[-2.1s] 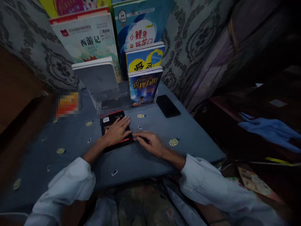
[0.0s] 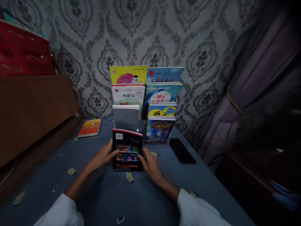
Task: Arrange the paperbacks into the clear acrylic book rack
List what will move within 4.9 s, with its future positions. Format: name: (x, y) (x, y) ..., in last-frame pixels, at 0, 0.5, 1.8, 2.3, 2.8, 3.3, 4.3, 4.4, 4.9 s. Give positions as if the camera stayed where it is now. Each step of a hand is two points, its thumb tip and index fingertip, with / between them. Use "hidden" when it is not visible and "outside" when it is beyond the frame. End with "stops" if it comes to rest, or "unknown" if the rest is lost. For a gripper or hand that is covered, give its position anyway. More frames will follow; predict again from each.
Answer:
black paperback with colorful pictures and barcode: (127, 151) (127, 109) (127, 117) stops
left hand: (119, 149)/(119, 142) (116, 112)/(112, 109) (119, 115)/(115, 101) (119, 114)/(113, 101) (118, 117)/(117, 109) (117, 118)/(118, 110) (117, 118)/(116, 109) (117, 118)/(117, 109) (117, 117)/(113, 107)
right hand: (139, 154)/(137, 153) (138, 115)/(136, 113) (138, 121)/(137, 114) (135, 122)/(137, 112) (136, 122)/(138, 112) (136, 122)/(138, 113) (136, 123)/(139, 113) stops

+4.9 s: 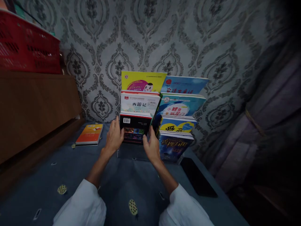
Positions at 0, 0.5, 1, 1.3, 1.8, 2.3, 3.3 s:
left hand: (122, 127)/(119, 115) (123, 127)/(120, 115) (105, 129)/(101, 124) (99, 140)/(91, 135) (98, 139)/(92, 137) (96, 137)/(91, 138) (89, 138)/(83, 137)
right hand: (144, 135)/(149, 124) (144, 135)/(150, 123) (146, 134)/(156, 120) (138, 141)/(135, 127) (105, 181)/(101, 176) stops

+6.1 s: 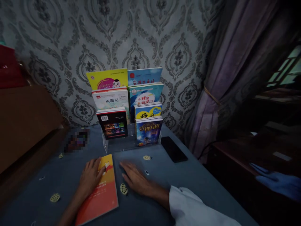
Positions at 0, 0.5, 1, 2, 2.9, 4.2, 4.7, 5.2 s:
orange and yellow paperback: (99, 186) (120, 183) (127, 178) stops
left hand: (102, 166)/(101, 159) (117, 164)/(117, 157) (125, 161)/(125, 153) (127, 162)/(127, 153) (130, 167)/(132, 155) (134, 162)/(137, 152) (135, 162)/(137, 152) (132, 163)/(130, 152)
right hand: (123, 175)/(118, 164) (127, 168)/(124, 157) (132, 161)/(130, 152) (131, 163)/(129, 152) (133, 161)/(128, 152) (138, 145)/(134, 144) (137, 146)/(133, 146) (136, 146)/(132, 147)

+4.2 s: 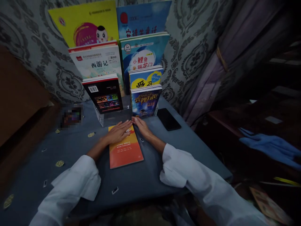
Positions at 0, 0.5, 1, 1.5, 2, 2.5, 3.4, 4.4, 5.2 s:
orange and yellow paperback: (124, 144) (124, 144) (124, 144) (124, 144) (124, 144) (124, 144) (125, 160) (122, 137) (122, 144)
left hand: (131, 132)/(133, 124) (131, 132)/(133, 124) (129, 134)/(126, 124) (131, 143)/(136, 133) (135, 160)/(144, 150) (124, 146)/(127, 133) (118, 204)/(121, 161) (109, 144)/(112, 135) (110, 146)/(113, 138)
right hand: (134, 117)/(130, 117) (134, 118)/(129, 119) (132, 119)/(129, 119) (132, 119)/(128, 120) (133, 119)/(128, 120) (129, 125)/(127, 122) (131, 169)/(126, 148) (136, 141)/(134, 141) (133, 142)/(130, 138)

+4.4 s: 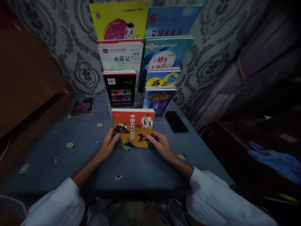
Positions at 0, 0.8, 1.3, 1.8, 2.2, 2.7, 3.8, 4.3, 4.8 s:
orange and yellow paperback: (133, 128) (130, 137) stops
left hand: (120, 133)/(122, 127) (118, 137)/(121, 130) (120, 126)/(120, 120) (126, 127)/(128, 121) (134, 126)/(137, 120) (136, 124)/(139, 119) (137, 135)/(142, 131) (139, 146)/(146, 142) (137, 152)/(146, 145)
right hand: (146, 135)/(142, 136) (140, 137)/(137, 133) (138, 131)/(135, 125) (139, 130)/(136, 123) (141, 130)/(141, 117) (141, 127)/(140, 116) (141, 126)/(139, 117) (141, 127)/(139, 118) (141, 128)/(137, 121)

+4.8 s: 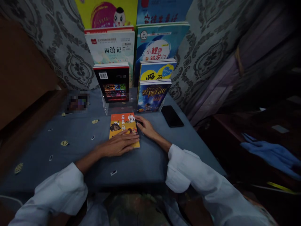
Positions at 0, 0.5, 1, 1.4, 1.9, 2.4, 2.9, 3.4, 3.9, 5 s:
orange and yellow paperback: (124, 131) (124, 131) (124, 131) (124, 131) (120, 131) (105, 125) stops
left hand: (133, 148)/(141, 140) (114, 126)/(117, 119) (109, 151)/(116, 139) (127, 159)/(134, 145) (136, 157)/(136, 152) (106, 137)/(104, 138) (122, 134)/(121, 126) (120, 131)/(121, 127) (120, 128)/(120, 126) (112, 124)/(113, 122)
right hand: (137, 124)/(133, 116) (135, 126)/(130, 119) (135, 126)/(130, 119) (135, 126)/(130, 119) (135, 125)/(132, 118) (134, 127)/(130, 123) (131, 131)/(125, 126) (127, 129)/(124, 120) (127, 129)/(123, 121) (125, 134)/(118, 130)

